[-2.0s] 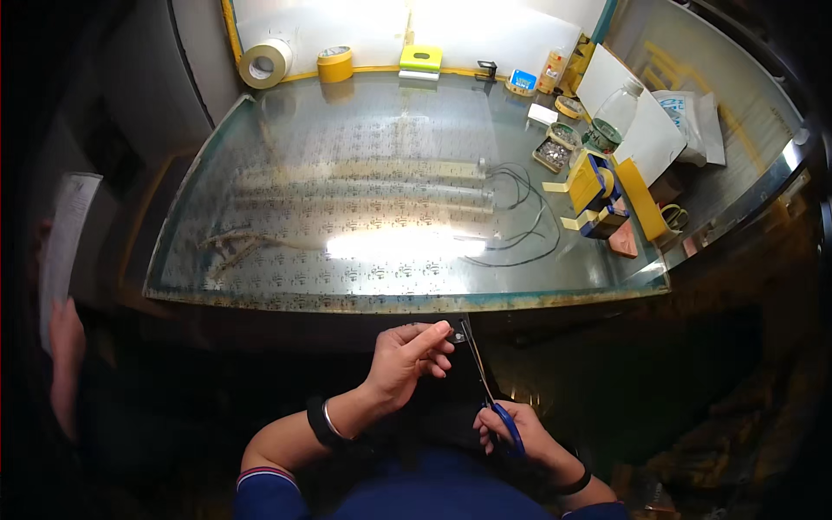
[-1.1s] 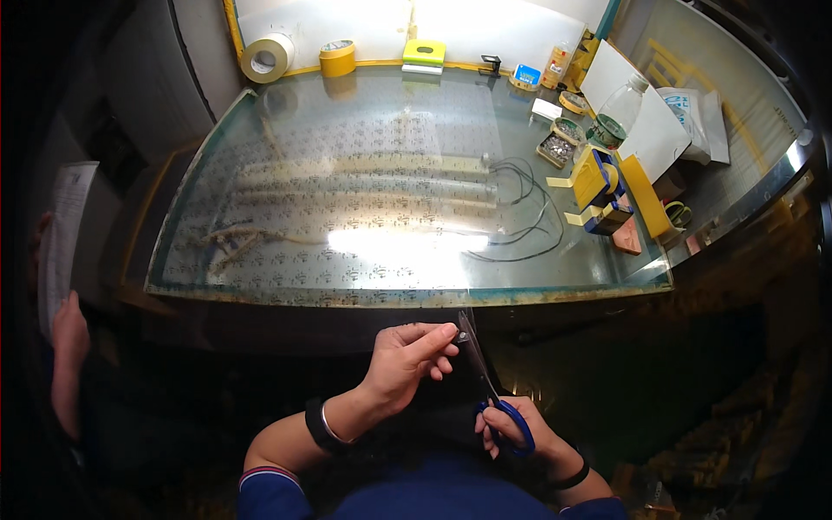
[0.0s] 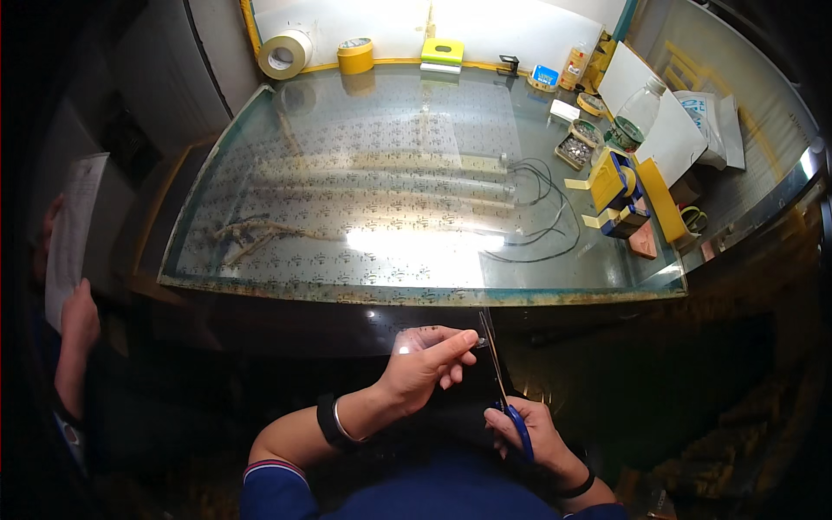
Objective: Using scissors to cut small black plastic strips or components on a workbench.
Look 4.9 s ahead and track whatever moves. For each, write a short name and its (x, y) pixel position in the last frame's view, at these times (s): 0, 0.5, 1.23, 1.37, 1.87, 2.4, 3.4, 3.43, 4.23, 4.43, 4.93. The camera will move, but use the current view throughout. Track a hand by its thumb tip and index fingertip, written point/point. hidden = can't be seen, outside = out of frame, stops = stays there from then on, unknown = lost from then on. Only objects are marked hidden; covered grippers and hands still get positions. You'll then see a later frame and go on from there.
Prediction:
blue-handled scissors: (503, 393) (499, 398) (496, 397) (495, 395) (495, 396) (499, 390) (500, 386) (501, 386) (503, 379) (505, 377) (508, 368)
clear film sheet with black printed marks: (373, 227) (378, 229) (379, 233) (377, 231) (375, 237) (377, 245) (377, 250) (377, 250) (377, 258) (379, 260) (379, 266)
left hand: (469, 335)/(473, 342) (472, 339)/(474, 345) (477, 348)/(478, 353) (477, 351)/(477, 358) (479, 359)/(483, 364) (481, 367)/(488, 374) (489, 380)/(495, 392) (489, 380)/(494, 392) (493, 394)/(498, 404) (493, 396)/(498, 406) (494, 405)/(498, 414)
right hand: (485, 414)/(495, 429) (482, 416)/(497, 435) (480, 414)/(500, 425) (479, 413)/(499, 425) (479, 411)/(499, 423) (479, 411)/(497, 420) (484, 409)/(498, 413) (484, 409)/(498, 413) (486, 401)/(502, 406) (486, 398)/(504, 404) (488, 384)/(503, 399)

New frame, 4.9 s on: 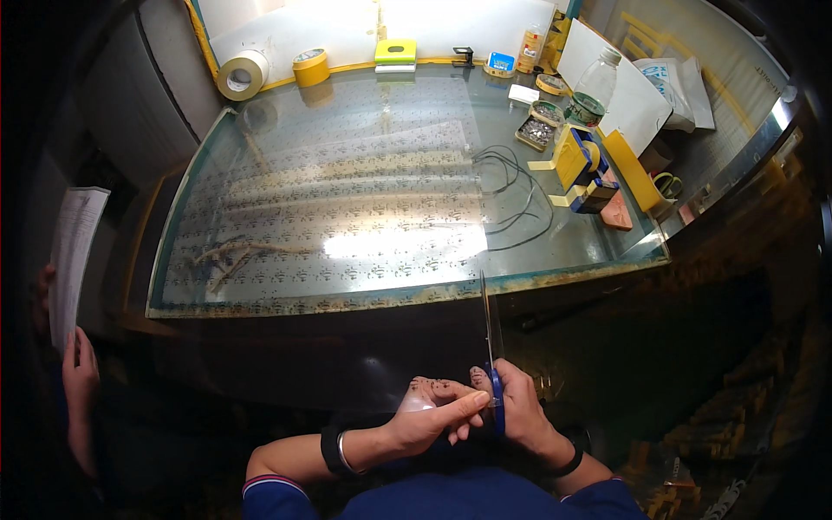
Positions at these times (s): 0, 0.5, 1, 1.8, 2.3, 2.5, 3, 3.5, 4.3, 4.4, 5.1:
blue-handled scissors: (491, 357) (488, 352) (487, 350) (416, 222) (512, 247) (507, 257) (463, 332) (488, 307) (489, 373) (490, 371) (484, 386)
clear film sheet with black printed marks: (348, 273) (348, 274) (345, 272) (231, 249) (96, 240) (118, 223) (354, 231) (328, 230) (338, 233) stops
left hand: (480, 396)/(486, 404) (479, 397)/(484, 407) (478, 396)/(486, 405) (270, 361)/(298, 368) (158, 113)/(251, 117) unknown
right hand: (473, 375)/(491, 389) (469, 367)/(488, 383) (471, 365)/(490, 379) (411, 259)/(423, 230) (479, 247)/(502, 245) (472, 267)/(492, 265) (428, 361)/(440, 358) (460, 319)/(464, 325) (504, 382)/(475, 420) (505, 380)/(478, 422) (473, 397)/(471, 422)

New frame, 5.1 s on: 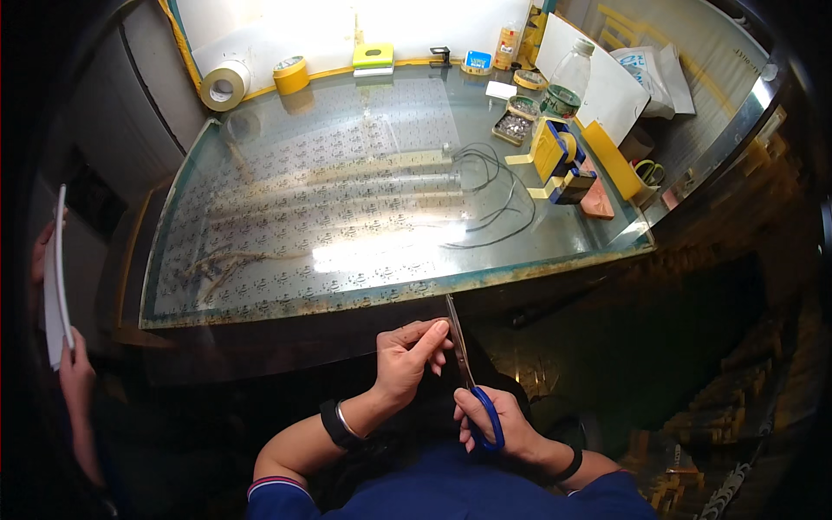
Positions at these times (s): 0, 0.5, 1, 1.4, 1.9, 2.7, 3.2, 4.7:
blue-handled scissors: (469, 381) (470, 378) (468, 377) (468, 374) (467, 371) (468, 365) (466, 361) (475, 393)
clear film sheet with black printed marks: (322, 237) (323, 240) (323, 244) (324, 250) (323, 257) (322, 269) (322, 273) (322, 237)
left hand: (443, 326)/(451, 325) (441, 333)/(449, 332) (441, 345)/(450, 343) (446, 360)/(453, 353) (449, 376)/(455, 371) (450, 398)/(457, 390) (451, 404)/(458, 399) (400, 343)/(415, 346)
right hand: (459, 392)/(459, 418) (457, 392)/(461, 414) (455, 393)/(464, 413) (456, 392)/(463, 410) (457, 389)/(463, 407) (456, 380)/(459, 400) (455, 370)/(457, 398) (471, 414)/(482, 424)

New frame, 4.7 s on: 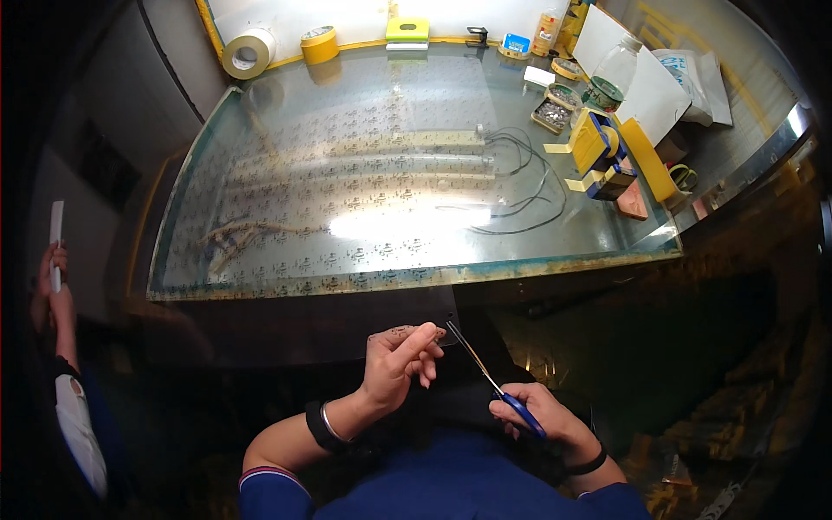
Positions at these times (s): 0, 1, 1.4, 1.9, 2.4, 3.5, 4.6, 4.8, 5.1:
blue-handled scissors: (495, 386) (495, 380) (488, 382) (488, 377) (490, 371) (491, 360) (493, 338) stops
clear film sheet with black printed marks: (351, 212) (347, 212) (352, 213) (354, 219) (356, 226) (355, 238) (354, 245) stops
left hand: (427, 330)/(441, 334) (443, 329)/(448, 338) (452, 329)/(456, 338) unknown
right hand: (490, 408)/(499, 418) (485, 400)/(491, 417) (472, 402)/(490, 418) (471, 396)/(492, 412) (473, 388)/(493, 401) (477, 387)/(495, 389) (473, 354)/(494, 371) (474, 349)/(493, 367) (472, 346)/(491, 366)

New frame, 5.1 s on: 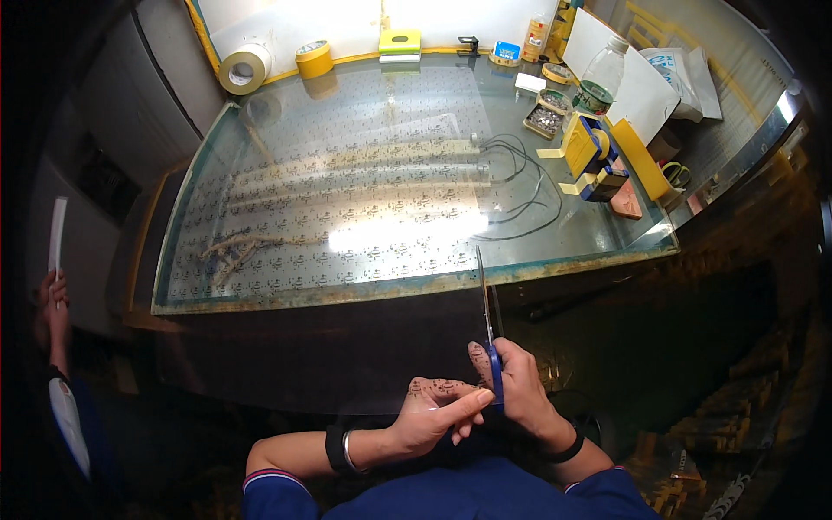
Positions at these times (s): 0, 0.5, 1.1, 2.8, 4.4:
blue-handled scissors: (490, 335) (488, 331) (560, 350) (548, 219) (562, 217)
clear film sheet with black printed marks: (354, 256) (354, 255) (335, 215) (288, 232) (310, 221)
left hand: (483, 394)/(489, 403) (483, 396)/(490, 402) (436, 361)/(444, 370) (193, 310)/(158, 295) (420, 394)/(413, 385)
right hand: (472, 350)/(493, 369) (470, 346)/(490, 369) (540, 365)/(530, 372) (533, 195)/(523, 200) (555, 198)/(542, 200)

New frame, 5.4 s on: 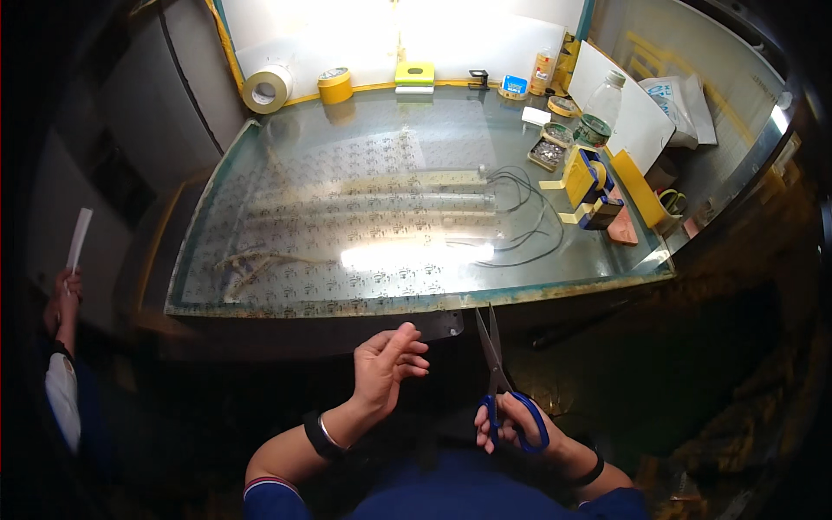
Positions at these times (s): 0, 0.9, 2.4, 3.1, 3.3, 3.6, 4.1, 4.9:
clear film sheet with black printed marks: (358, 234) (359, 245) (349, 258) (356, 264) (357, 266) (354, 270) stops
left hand: (405, 329)/(418, 335) (455, 336)/(464, 328) (458, 353)/(467, 345) (465, 372)/(473, 365) (467, 380)/(475, 373) (469, 383)/(476, 376) (469, 393)/(477, 382) (474, 403)/(482, 395)
right hand: (506, 391)/(478, 423) (505, 391)/(481, 431) (469, 399)/(473, 417) (475, 402)/(481, 422) (476, 395)/(473, 412) (475, 398)/(479, 415) (476, 389)/(477, 408) (483, 375)/(480, 401)

